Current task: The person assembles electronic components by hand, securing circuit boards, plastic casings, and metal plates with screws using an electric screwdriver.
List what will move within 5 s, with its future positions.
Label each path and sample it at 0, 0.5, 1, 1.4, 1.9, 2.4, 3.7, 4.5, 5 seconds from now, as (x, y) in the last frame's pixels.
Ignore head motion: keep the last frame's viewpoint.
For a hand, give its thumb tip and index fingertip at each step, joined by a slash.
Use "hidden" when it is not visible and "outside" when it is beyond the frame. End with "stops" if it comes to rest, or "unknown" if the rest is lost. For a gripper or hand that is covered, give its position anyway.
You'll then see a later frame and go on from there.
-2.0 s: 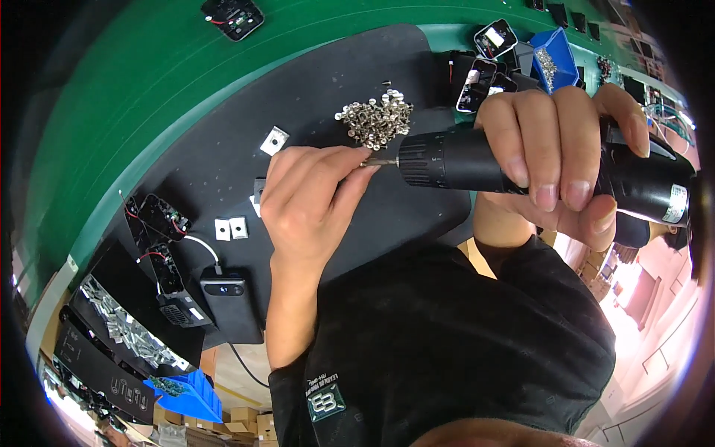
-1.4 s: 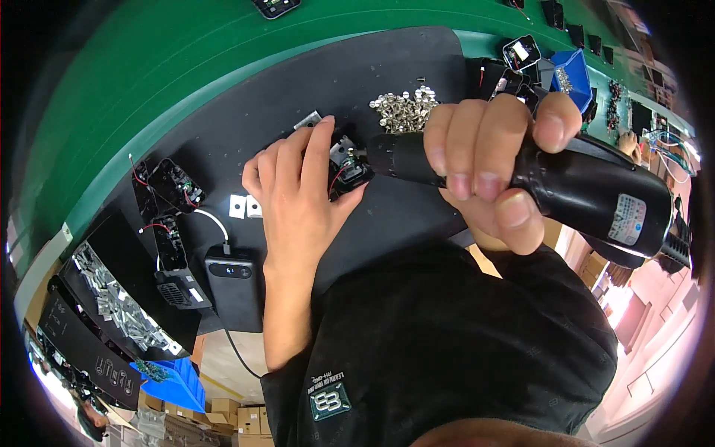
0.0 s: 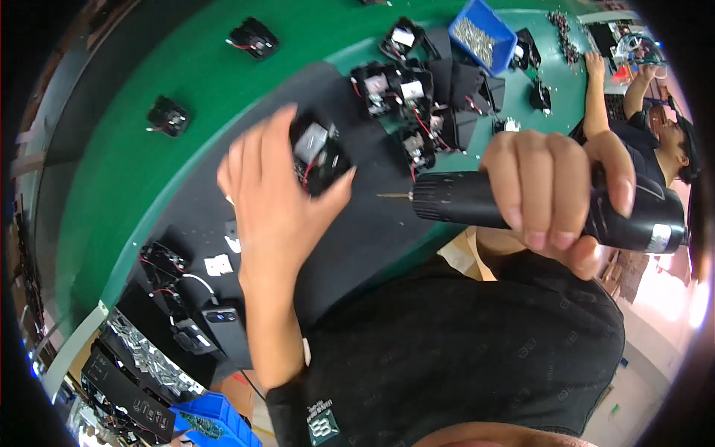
black electric screwdriver: (542, 206) (514, 218) (461, 132) (409, 73) (389, 72) (420, 103) (424, 108) (416, 194) (392, 215)
black plastic casing with circuit board: (254, 38) (254, 38) (254, 38) (254, 38) (254, 38) (254, 38) (183, 175) (261, 204) (261, 204)
square metal plate with hole: (231, 194) (231, 194) (231, 194) (231, 194) (231, 194) (245, 206) (183, 181) (258, 201) (258, 201)
small silver screw: hidden hidden hidden hidden hidden hidden (299, 155) (295, 231) (282, 253)
right hand: (568, 274)/(614, 209) (549, 248)/(559, 224) (591, 212)/(612, 180) (430, 57)/outside (376, 62)/(384, 9) (450, 114)/(447, 43) (438, 150)/(440, 71) (502, 249)/(492, 152) (482, 277)/(457, 164)

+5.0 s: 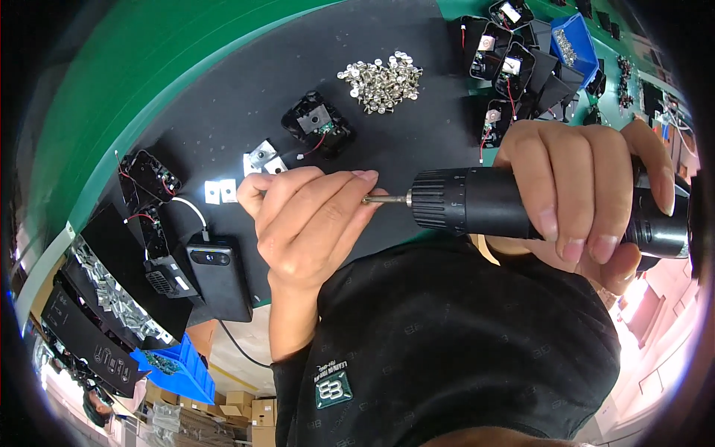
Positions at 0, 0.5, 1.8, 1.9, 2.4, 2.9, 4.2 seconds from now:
black electric screwdriver: (553, 207) (507, 124) (618, 213) (608, 211) (645, 206) (553, 155) (566, 68)
black plastic casing with circuit board: (318, 125) (324, 134) (476, 26) (544, 23) hidden hidden hidden
square metal plate with hole: (314, 118) (318, 123) (485, 12) (550, 16) hidden hidden hidden
square metal plate with hole: (264, 153) (264, 153) (264, 153) (264, 153) (264, 153) (264, 153) outside
small silver screw: (365, 200) (304, 122) hidden hidden hidden hidden hidden
left hand: (368, 206)/(359, 180) (334, 159)/(305, 94) (462, 62)/outside (527, 47)/outside (586, 197)/(577, 182) (457, 333)/(444, 311) (185, 3)/(171, 9)
right hand: (616, 299)/(661, 210) (559, 206)/(601, 81) (588, 258)/(618, 214) (581, 255)/(611, 214) (575, 228)/(602, 184) (579, 178)/(596, 107) (561, 63)/(593, 25)

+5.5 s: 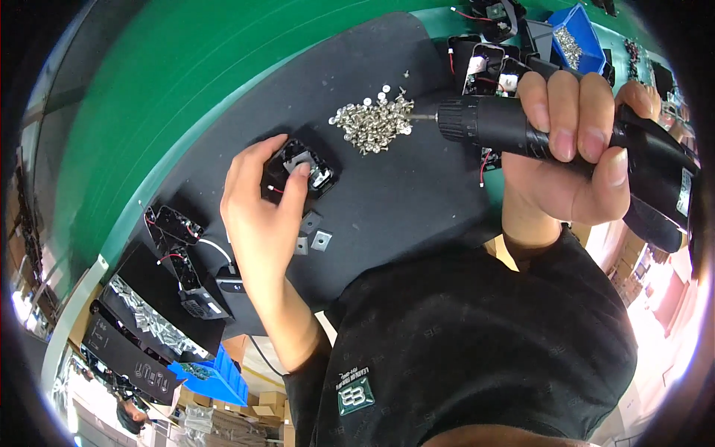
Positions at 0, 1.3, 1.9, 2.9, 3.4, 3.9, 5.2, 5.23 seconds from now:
black electric screwdriver: (564, 140) (584, 222) (543, 267) (413, 225) (362, 228) (526, 267) (598, 113) (592, 103)
square metal plate with hole: (299, 164) (299, 160) (299, 160) (311, 163) (313, 159) (308, 159) hidden hidden
small silver screw: hidden (418, 206) (355, 254) (265, 218) hidden hidden hidden hidden
left hand: (293, 167)/(278, 143) (411, 207)/(389, 184) (385, 252)/(356, 231) (334, 191)/(298, 136) (339, 188)/(306, 131) (330, 188)/(298, 131) (277, 183)/(257, 160) (272, 194)/(252, 173)
right hand: (617, 186)/(647, 110) (627, 311)/(664, 251) (605, 358)/(612, 338) (473, 280)/(505, 163) (379, 279)/(372, 207) (404, 306)/(496, 229) (582, 110)/(613, 55) (567, 96)/(599, 41)

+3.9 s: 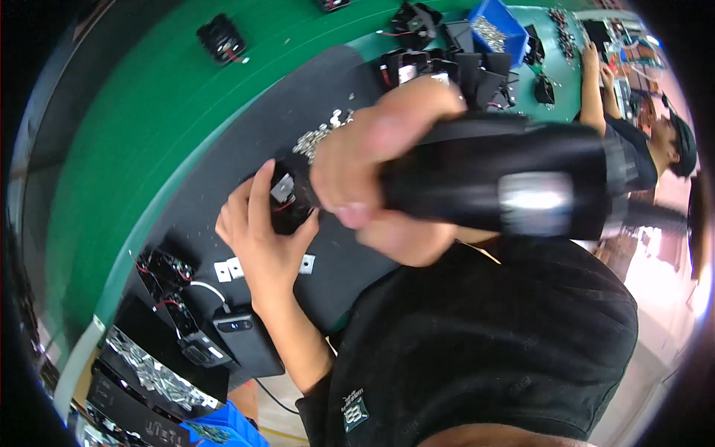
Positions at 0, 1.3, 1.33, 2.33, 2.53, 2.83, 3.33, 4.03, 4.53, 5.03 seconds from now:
black electric screwdriver: (469, 179) (513, 73) (506, 67) (518, 89) (517, 83) (513, 81) (502, 104) (483, 194) (471, 209) (479, 222)
black plastic casing with circuit board: (222, 40) (222, 40) (222, 40) (222, 40) (222, 40) (190, 49) (303, 210) (306, 198) stops
square metal plate with hole: (249, 233) (249, 233) (249, 233) (182, 59) (194, 59) (184, 63) (302, 210) hidden hidden (309, 207)
small silver screw: hidden hidden hidden (384, 100) (389, 90) (385, 92) (369, 133) hidden hidden (338, 250)
left hand: (307, 214)/(270, 163) (258, 215)/(237, 194) (254, 226)/(234, 208) (178, 69)/(171, 72) (185, 67)/(177, 65) (187, 64)/(176, 55) (296, 218)/(282, 196) (367, 222)/(362, 206) (365, 225)/(352, 221) (352, 238)/(329, 222)
right hand: (387, 261)/(423, 143) (497, 75)/(513, 22) (482, 69)/(499, 15) (544, 126)/(537, 42) (532, 119)/(524, 53) (528, 121)/(522, 52) (551, 136)/(541, 48) (574, 234)/(570, 131) (555, 256)/(543, 121) (541, 275)/(553, 173)

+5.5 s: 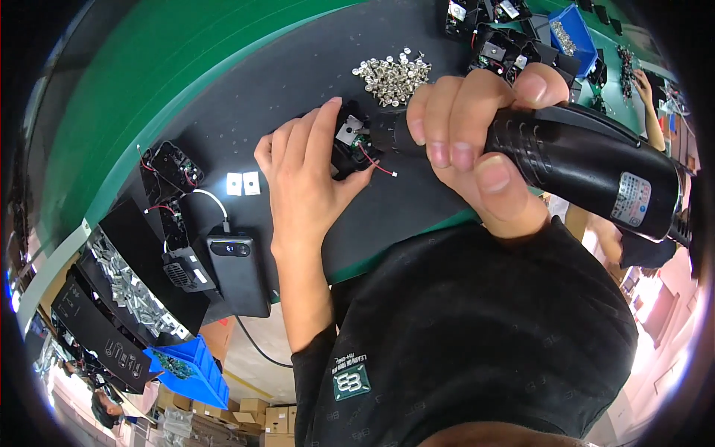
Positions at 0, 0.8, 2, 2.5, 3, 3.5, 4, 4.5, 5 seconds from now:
black electric screwdriver: (525, 148) (509, 145) (614, 146) (573, 71) (579, 78) (589, 69) (591, 86) (579, 76) (581, 120)
black plastic casing with circuit board: hidden hidden outside outside outside outside outside (273, 37) (331, 119)
square metal plate with hole: (308, 159) (308, 159) (308, 159) (308, 159) (307, 166) (269, 76) outside (281, 23) (311, 66)
small silver screw: hidden hidden hidden hidden hidden hidden (484, 34) (461, 41) (440, 108)
left hand: (357, 169)/(338, 104) (362, 162)/(344, 99) (508, 31)/outside (315, 195)/(297, 164) (306, 176)/(296, 164) (261, 96)/(248, 94) outside (264, 31)/(251, 17) (397, 176)/(377, 117)
right hand: (492, 196)/(538, 71) (431, 180)/(479, 123) (619, 189)/(641, 141) (556, 68)/(581, 16) (604, 95)/(612, 27) (607, 114)/(612, 41) (578, 136)/(586, 63) (583, 132)/(595, 48) (627, 174)/(635, 91)

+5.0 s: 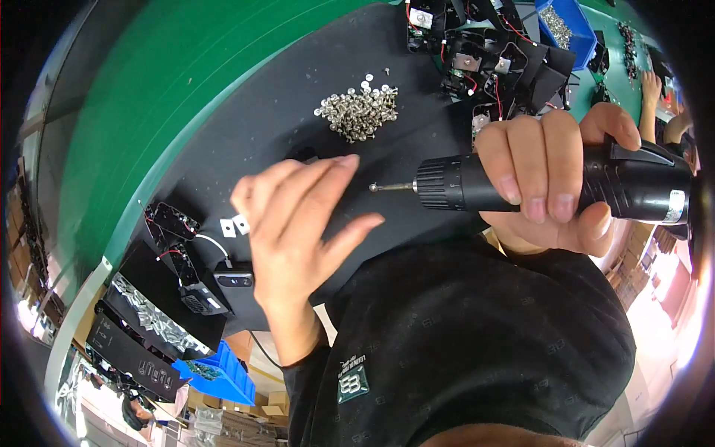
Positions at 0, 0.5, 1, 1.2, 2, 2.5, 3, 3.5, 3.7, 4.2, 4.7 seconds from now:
black electric screwdriver: (553, 182) (552, 216) (546, 212) (531, 197) (395, 178) (359, 206) (541, 115) (550, 78) (571, 107) (578, 128) hidden
black plastic casing with circuit board: (304, 158) (304, 158) (304, 158) (304, 158) (321, 169) (314, 168) (148, 260) (148, 251) stops
square metal plate with hole: (266, 120) (307, 166) (307, 166) (307, 166) (316, 158) (311, 157) (147, 253) (150, 248) stops
square metal plate with hole: (307, 213) (307, 213) (307, 213) (307, 213) (307, 213) (307, 213) (307, 213) (307, 213) (307, 212) (245, 39) outside
small silver screw: (373, 187) (377, 214) (377, 214) (357, 211) (261, 182) hidden hidden hidden hidden hidden hidden
small silver screw: hidden hidden hidden hidden hidden hidden hidden hidden (396, 71) (414, 84) hidden
left hand: (367, 216)/(338, 165) (390, 212)/(366, 201) (389, 213)/(362, 200) (362, 219)/(307, 154) (337, 188)/(308, 129) (336, 187)/(304, 132) (159, 265)/(119, 245) (288, 224)/(267, 201) (304, 229)/(292, 213) (246, 57)/(236, 56) outside
right hand: (602, 251)/(639, 145) (603, 278)/(652, 194) (590, 277)/(637, 173) (574, 262)/(615, 149) (388, 224)/(414, 136) (364, 246)/(354, 168) (549, 130)/(572, 30) (513, 60)/outside (584, 120)/(614, 39) (575, 181)/(606, 92) unknown

